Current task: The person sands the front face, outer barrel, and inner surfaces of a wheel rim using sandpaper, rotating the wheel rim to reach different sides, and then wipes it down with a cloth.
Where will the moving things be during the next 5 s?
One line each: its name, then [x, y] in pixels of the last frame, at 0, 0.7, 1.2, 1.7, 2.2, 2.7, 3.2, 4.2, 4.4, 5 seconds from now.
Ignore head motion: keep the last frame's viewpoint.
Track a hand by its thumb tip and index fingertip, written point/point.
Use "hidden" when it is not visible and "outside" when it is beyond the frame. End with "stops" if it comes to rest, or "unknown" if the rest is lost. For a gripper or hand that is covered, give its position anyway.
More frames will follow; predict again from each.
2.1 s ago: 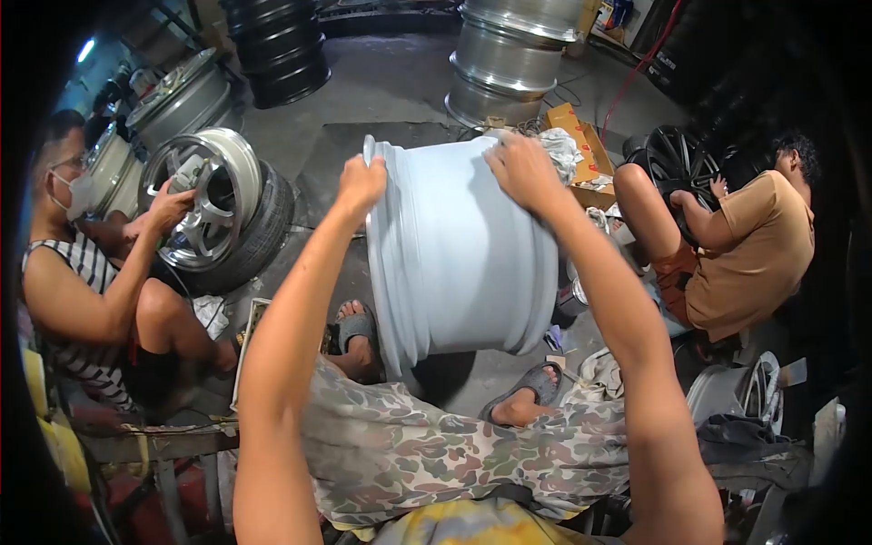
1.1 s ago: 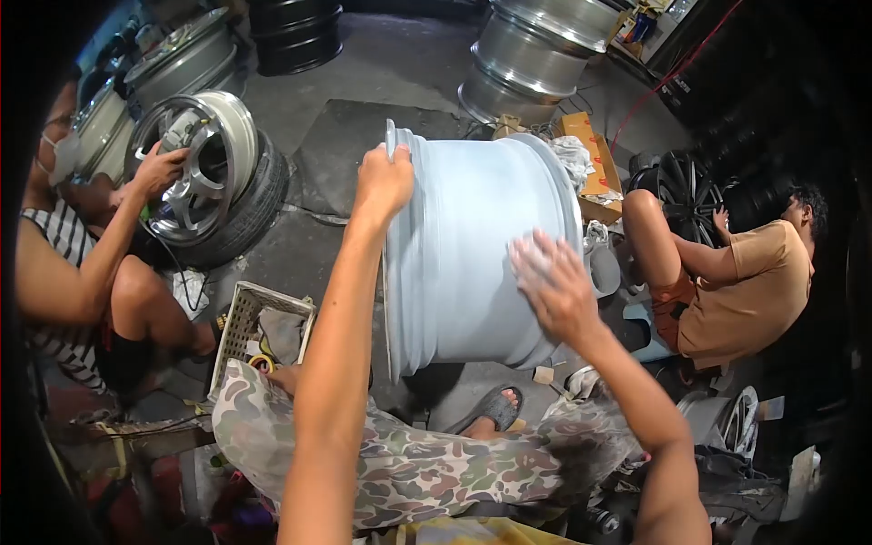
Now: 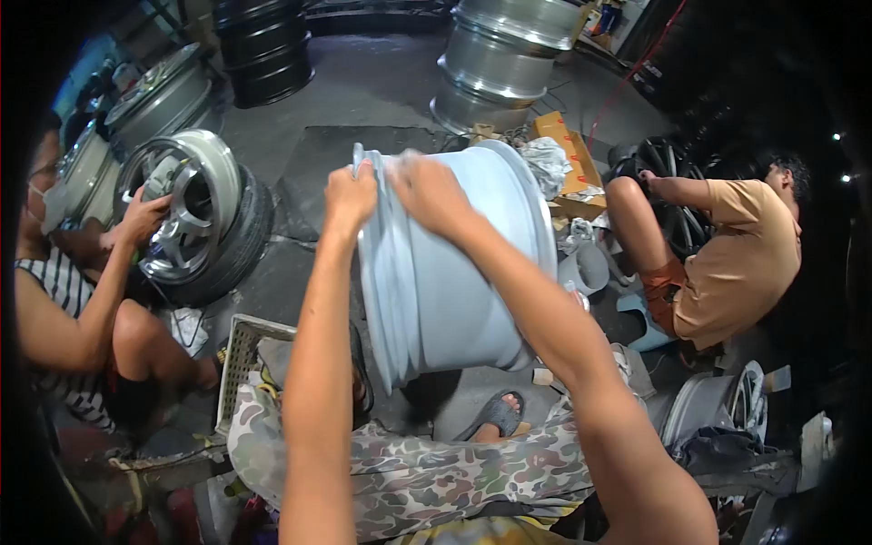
light gray primed wheel rim: [456, 259] [453, 255] [453, 258] [441, 232] [429, 208] [425, 202] [432, 254] [443, 222] stops
small piece of sandpaper: [398, 163] [519, 163] [491, 139] [503, 358] [508, 305] [505, 295] [529, 341] [431, 173] [454, 300] [470, 227]
left hand: [362, 157]/[364, 171] [365, 156]/[355, 161] [367, 168]/[364, 177] [344, 154]/[357, 175] [377, 244]/[392, 252] [379, 254]/[392, 263] [372, 301]/[386, 311] [385, 120]/[373, 139] [393, 113]/[376, 132] [389, 112]/[370, 129]
right hand: [394, 173]/[401, 174] [522, 180]/[515, 167] [488, 139]/[492, 143] [506, 365]/[503, 354] [510, 302]/[502, 304] [492, 283]/[491, 293] [516, 327]/[518, 346] [428, 190]/[426, 169] [473, 309]/[448, 295] [467, 255]/[462, 233]

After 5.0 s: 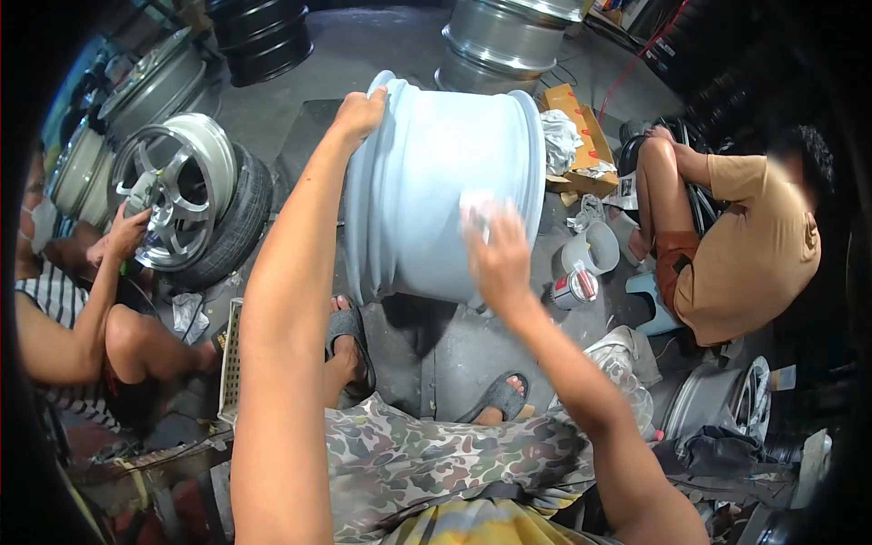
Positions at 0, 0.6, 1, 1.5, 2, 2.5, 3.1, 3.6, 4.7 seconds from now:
light gray primed wheel rim: [444, 193] [434, 203] [435, 203] [439, 232] [414, 244] [446, 261] [409, 224] [384, 239] [392, 217]
small piece of sandpaper: [476, 207] [506, 121] [483, 364] [505, 336] [468, 338] [496, 338] [458, 352] [417, 327] [377, 347]
left hand: [387, 83]/[367, 102] [375, 98]/[361, 122] [372, 97]/[359, 117] [360, 165]/[349, 172] [335, 157]/[316, 165] [506, 263]/[513, 214] [383, 128]/[384, 98] [335, 156]/[330, 119] [353, 133]/[341, 129]
right hand: [472, 237]/[466, 213] [501, 132]/[504, 124] [481, 372]/[477, 359] [507, 328]/[492, 321] [488, 323]/[457, 318] [500, 327]/[496, 324] [446, 358]/[451, 357] [421, 332]/[411, 326] [377, 348]/[371, 345]

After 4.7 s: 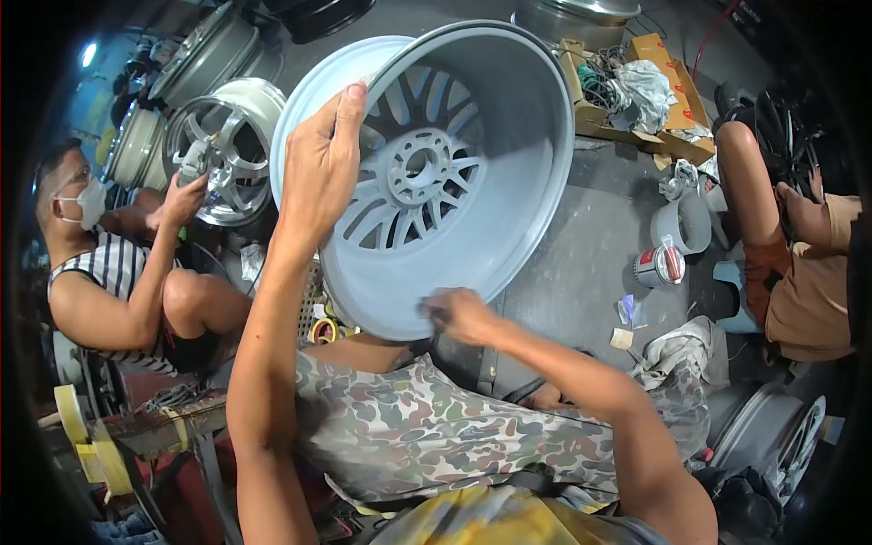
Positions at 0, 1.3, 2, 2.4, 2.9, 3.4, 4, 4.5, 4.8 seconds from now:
light gray primed wheel rim: [426, 177] [440, 169] [431, 176] [416, 183] [426, 170] [424, 155] [423, 167] [427, 167] [433, 169]
small piece of sandpaper: [432, 309] [552, 110] [472, 293] [512, 253] [370, 285] [458, 247] [491, 233] [415, 313] [418, 321]
left hand: [361, 84]/[361, 80] [384, 90]/[390, 90] [364, 132]/[380, 73] [364, 140]/[379, 83] [378, 141]/[396, 86] [384, 136]/[406, 75] [392, 110]/[385, 84] [393, 90]/[387, 71] [390, 87]/[378, 73]
right hand: [431, 310]/[425, 307] [554, 95]/[557, 97] [478, 301]/[466, 293] [521, 255]/[510, 250] [373, 295]/[358, 276] [456, 252]/[449, 234] [493, 251]/[480, 233] [414, 336]/[410, 307] [431, 329]/[420, 313]

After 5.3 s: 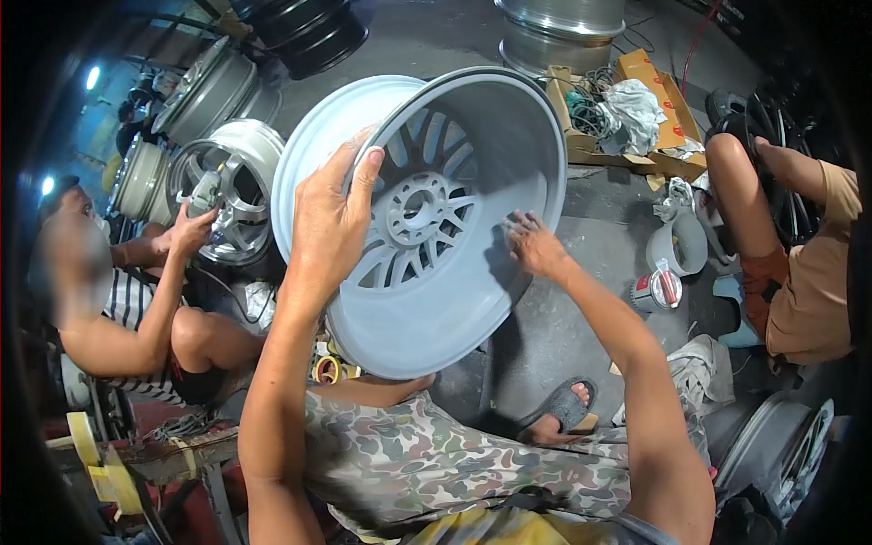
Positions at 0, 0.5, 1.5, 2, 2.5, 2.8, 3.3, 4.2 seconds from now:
light gray primed wheel rim: [422, 218] [429, 211] [430, 217] [425, 220] [422, 227] [409, 236] [405, 233] [415, 227]
small piece of sandpaper: [512, 226] [499, 240] [476, 265] [506, 135] [383, 329] [484, 269] [453, 267] [396, 294]
left hand: [380, 150]/[367, 131] [382, 154]/[377, 130] [379, 144]/[377, 129] [377, 150]/[377, 134] [365, 162]/[363, 142] [362, 194]/[354, 147] stops
right hand: [510, 254]/[506, 230] [338, 229]/[326, 248] [475, 276]/[471, 269] [517, 117]/[510, 117] [383, 334]/[379, 326] [479, 285]/[475, 278] [450, 261]/[450, 262] [397, 303]/[395, 299]

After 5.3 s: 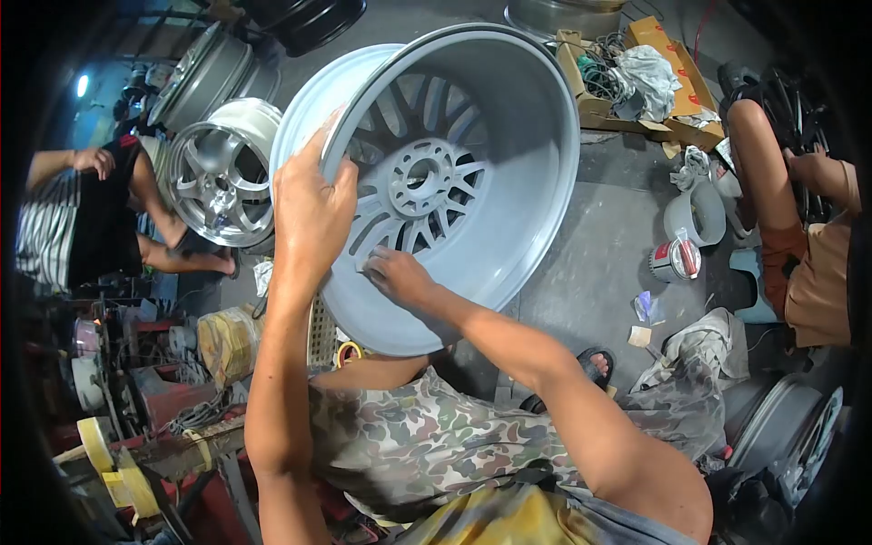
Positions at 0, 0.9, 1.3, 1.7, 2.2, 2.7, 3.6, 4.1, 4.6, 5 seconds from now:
light gray primed wheel rim: [426, 184] [434, 177] [443, 174] [436, 179] [430, 185] [426, 187] [431, 185] [427, 185] [432, 183] [433, 179]
small piece of sandpaper: [371, 266] [474, 93] [471, 163] [467, 224] [446, 262] [424, 306] [423, 184] [440, 158] [437, 179] [463, 158]
left hand: [349, 151]/[339, 119] [366, 175]/[369, 115] [362, 182]/[367, 125] [371, 179]/[377, 118] [370, 171]/[378, 114] [370, 151]/[360, 115] [354, 159]/[353, 104] [351, 157]/[346, 106] [345, 156]/[341, 106] [342, 154]/[338, 114]
right hand: [369, 275]/[370, 268] [467, 93]/[470, 81] [429, 106]/[424, 85] [477, 210]/[477, 214] [448, 264]/[450, 263] [428, 309]/[415, 302] [415, 181]/[413, 179] [452, 179]/[459, 179] [449, 165]/[437, 163] [467, 151]/[462, 148]

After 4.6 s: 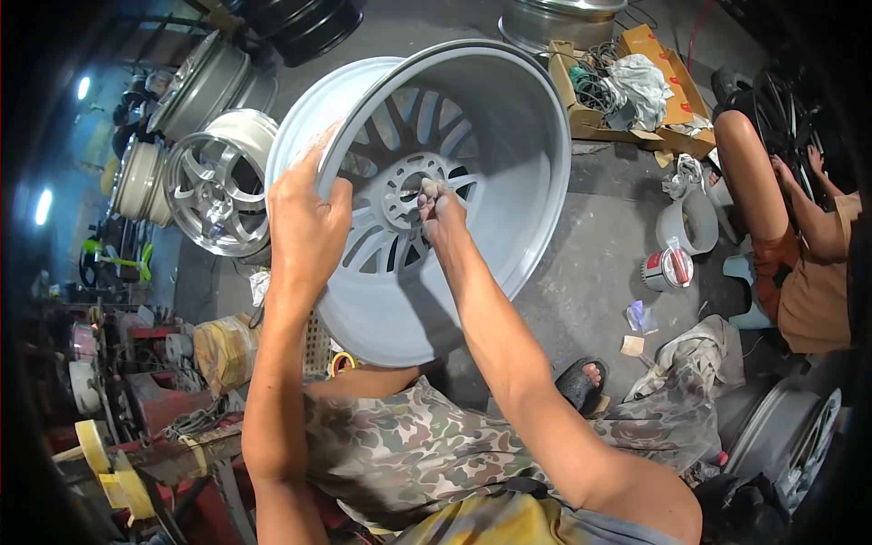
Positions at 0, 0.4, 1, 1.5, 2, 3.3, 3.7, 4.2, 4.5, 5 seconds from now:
light gray primed wheel rim: [420, 199] [421, 194] [421, 197] [438, 196] [443, 191] [417, 242] [432, 234] [514, 220] [593, 260] [602, 392]
small piece of sandpaper: [429, 192] [454, 171] [456, 172] [344, 277] [525, 122] [673, 298] [683, 294] [745, 307] [761, 310] [764, 330]
left hand: [336, 173]/[332, 124] [333, 171]/[329, 132] [333, 180]/[339, 122] [353, 168]/[359, 114] [356, 157]/[351, 126] [361, 131]/[338, 119] [345, 131]/[335, 141] [449, 66]/[413, 79] [564, 98]/[509, 109] [589, 251]/[549, 271]
right hand: [440, 178]/[429, 176] [458, 164]/[453, 161] [446, 167]/[444, 166] [343, 279]/[336, 279] [533, 143]/[532, 135] [672, 285]/[664, 294] [672, 288]/[674, 286] [742, 307]/[740, 311] [758, 304]/[760, 304] [759, 326]/[764, 324]

